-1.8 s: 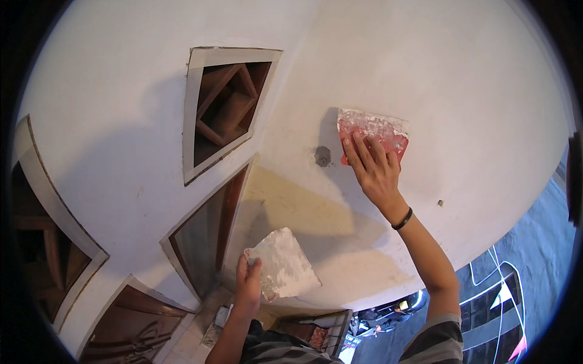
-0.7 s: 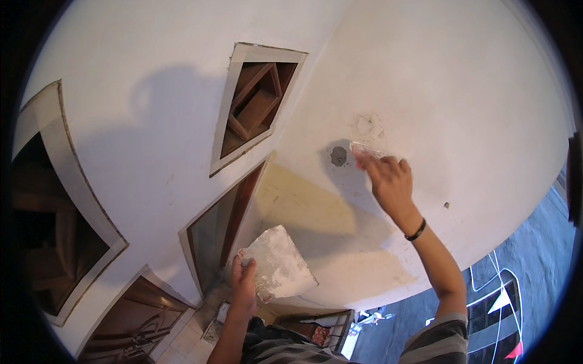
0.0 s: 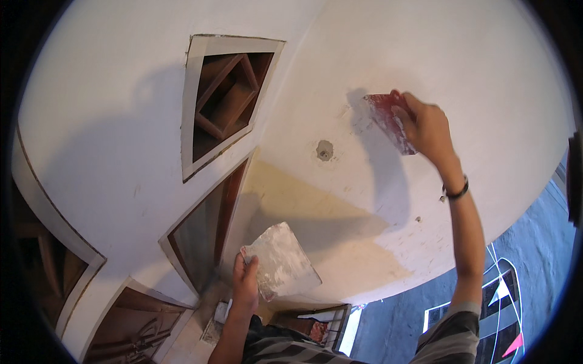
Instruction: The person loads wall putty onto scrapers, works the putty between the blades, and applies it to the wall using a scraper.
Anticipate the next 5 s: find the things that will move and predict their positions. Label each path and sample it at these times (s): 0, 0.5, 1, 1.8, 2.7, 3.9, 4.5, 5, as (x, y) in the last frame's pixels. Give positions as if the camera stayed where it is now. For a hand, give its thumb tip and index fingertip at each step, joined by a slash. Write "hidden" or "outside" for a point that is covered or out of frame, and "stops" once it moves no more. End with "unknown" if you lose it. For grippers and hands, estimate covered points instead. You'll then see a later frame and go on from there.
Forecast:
red plastic scraper: (391, 120) (365, 143) (374, 134) (384, 114) (356, 142) (352, 149) (383, 110) (373, 148)
grey putty-covered scraper: (280, 261) (276, 266) (274, 266) (274, 264) (265, 268) (248, 272) (261, 271) (265, 273)
left hand: (254, 257)/(254, 247) (252, 262)/(250, 251) (248, 264)/(246, 251) (250, 261)/(249, 249) (241, 262)/(241, 251) (221, 271)/(221, 259) (235, 270)/(235, 258) (241, 269)/(242, 257)
right hand: (399, 112)/(396, 105) (349, 156)/(346, 135) (359, 148)/(352, 128) (388, 104)/(391, 102) (347, 159)/(339, 140) (367, 157)/(362, 147) (398, 111)/(391, 103) (358, 165)/(353, 145)

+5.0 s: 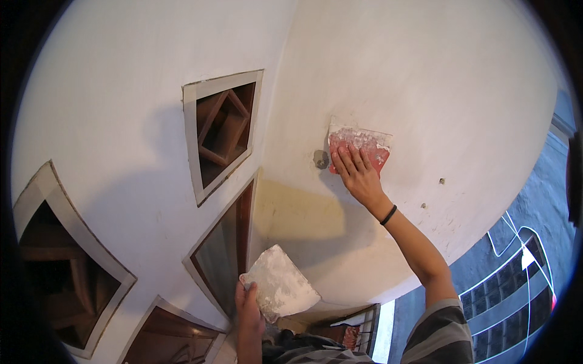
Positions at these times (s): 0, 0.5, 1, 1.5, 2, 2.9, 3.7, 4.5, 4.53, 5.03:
red plastic scraper: (359, 149) (357, 120) (364, 144) (346, 171) (368, 262) (389, 266) (416, 276) (401, 282) (400, 280) (403, 210)
grey putty-covered scraper: (279, 284) (287, 282) (284, 283) (275, 282) (340, 271) (359, 278) (363, 267) (351, 281) (349, 281) (322, 290)
left hand: (255, 283)/(255, 273) (261, 281)/(260, 270) (259, 281)/(257, 271) (252, 280)/(251, 270) (326, 250)/(327, 243) (350, 262)/(352, 262) (360, 246)/(360, 242) (342, 264)/(344, 263) (340, 265)/(341, 264) (306, 282)/(306, 275)
right hand: (349, 168)/(339, 151) (357, 109)/(356, 106) (347, 163)/(346, 143) (365, 184)/(359, 170) (374, 234)/(366, 245) (395, 284)/(388, 275) (424, 267)/(429, 259) (401, 267)/(396, 264) (401, 267)/(395, 263) (415, 200)/(413, 194)

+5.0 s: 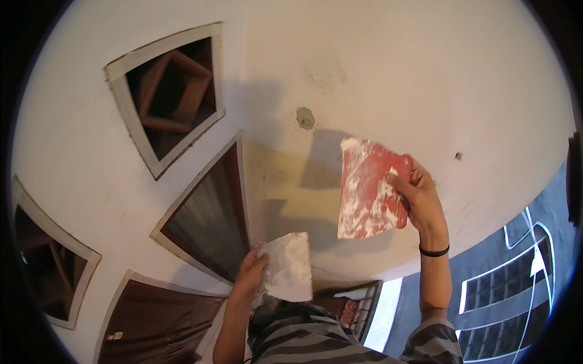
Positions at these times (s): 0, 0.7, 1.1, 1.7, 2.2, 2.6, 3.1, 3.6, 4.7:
red plastic scraper: (372, 187) (330, 139) (339, 101) (321, 80) (316, 79) (316, 81) (317, 77) (318, 87) (340, 65)
grey putty-covered scraper: (285, 267) (255, 289) (263, 289) (273, 282) (278, 279) (277, 281) (277, 280) (280, 280) (275, 282)
left hand: (268, 256)/(272, 248) (236, 280)/(239, 272) (245, 280)/(248, 273) (256, 273)/(258, 264) (259, 270)/(262, 261) (260, 272)/(263, 263) (259, 271)/(262, 263) (262, 271)/(266, 261) (258, 272)/(261, 263)
right hand: (388, 177)/(388, 168) (330, 156)/(316, 138) (357, 137)/(332, 127) (357, 103)/(336, 103) (347, 100)/(328, 104) (344, 100)/(323, 101) (345, 100)/(325, 101) (346, 111)/(331, 110) (354, 96)/(330, 82)

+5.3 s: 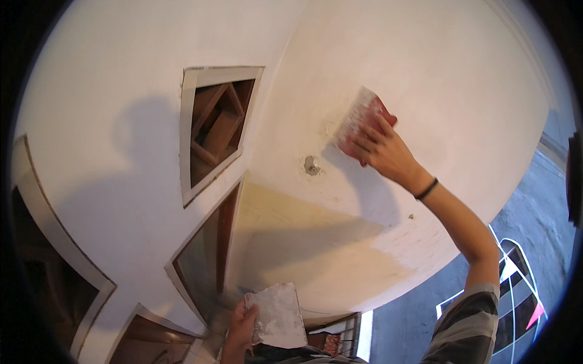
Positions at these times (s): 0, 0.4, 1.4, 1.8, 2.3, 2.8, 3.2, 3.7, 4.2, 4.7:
red plastic scraper: (364, 126) (397, 269) (374, 316) (400, 329) (406, 316) (403, 316) (385, 303) (366, 246) (378, 152) (379, 154)
grey putty-covered scraper: (276, 316) (278, 310) (337, 310) (344, 304) (350, 305) (342, 306) (350, 304) (276, 313) (255, 340) (258, 341)
left hand: (256, 307)/(257, 298) (260, 298)/(263, 290) (335, 293)/(337, 290) (346, 286)/(347, 283) (355, 286)/(355, 283) (340, 286)/(338, 281) (342, 285)/(340, 282) (258, 303)/(254, 295) (234, 334)/(233, 325) (240, 333)/(238, 324)
right hand: (367, 156)/(356, 145) (407, 275)/(407, 268) (368, 338)/(374, 323) (410, 330)/(415, 321) (414, 306)/(414, 296) (403, 304)/(391, 300) (391, 288)/(387, 277) (383, 236)/(383, 226) (390, 166)/(388, 146) (368, 177)/(361, 162)

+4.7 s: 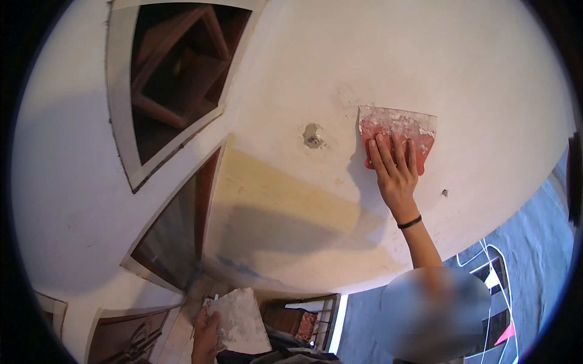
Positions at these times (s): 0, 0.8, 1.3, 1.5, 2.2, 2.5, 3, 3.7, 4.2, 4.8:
red plastic scraper: (396, 137) (382, 146) (381, 150) (373, 141) (360, 148) (355, 137) (346, 144) (369, 115) (385, 145) (356, 168)
grey putty-covered scraper: (238, 321) (241, 325) (239, 330) (238, 329) (234, 333) (238, 335) (234, 331) (224, 331) (224, 333) (231, 335)
left hand: (219, 312)/(218, 301) (223, 316)/(223, 306) (218, 320)/(218, 309) (217, 322)/(217, 311) (213, 324)/(212, 312) (216, 325)/(217, 314) (213, 322)/(214, 311) (202, 322)/(201, 309) (204, 324)/(201, 309) (210, 325)/(212, 316)
right hand: (379, 161)/(375, 142) (358, 166)/(358, 144) (361, 164)/(358, 142) (351, 156)/(352, 131) (337, 161)/(335, 136) (332, 153)/(330, 129) (325, 158)/(323, 133) (340, 130)/(343, 104) (361, 159)/(364, 135) (340, 174)/(340, 149)

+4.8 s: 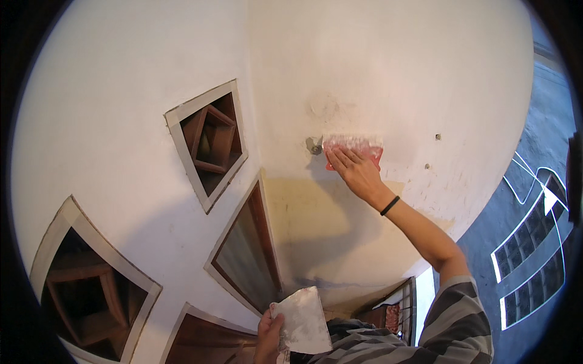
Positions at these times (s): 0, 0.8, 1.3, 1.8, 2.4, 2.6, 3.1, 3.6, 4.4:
red plastic scraper: (353, 153) (352, 219) (351, 249) (351, 259) (343, 279) (341, 282) (341, 317) (333, 321) (326, 313)
grey putty-covered scraper: (302, 321) (295, 330) (298, 318) (320, 324) (329, 334) (329, 316) (327, 333) (316, 336) (314, 327)
left hand: (282, 315)/(284, 308) (276, 328)/(272, 322) (288, 318)/(279, 314) (310, 326)/(299, 326) (319, 333)/(302, 338) (319, 316)/(311, 320) (319, 332)/(318, 333) (309, 335)/(307, 336) (310, 326)/(304, 324)
right hand: (344, 162)/(334, 144) (358, 215)/(357, 206) (363, 242)/(356, 238) (356, 252)/(352, 249) (349, 273)/(344, 272) (357, 281)/(350, 281) (353, 319)/(343, 317) (341, 322)/(332, 321) (331, 319)/(325, 317)

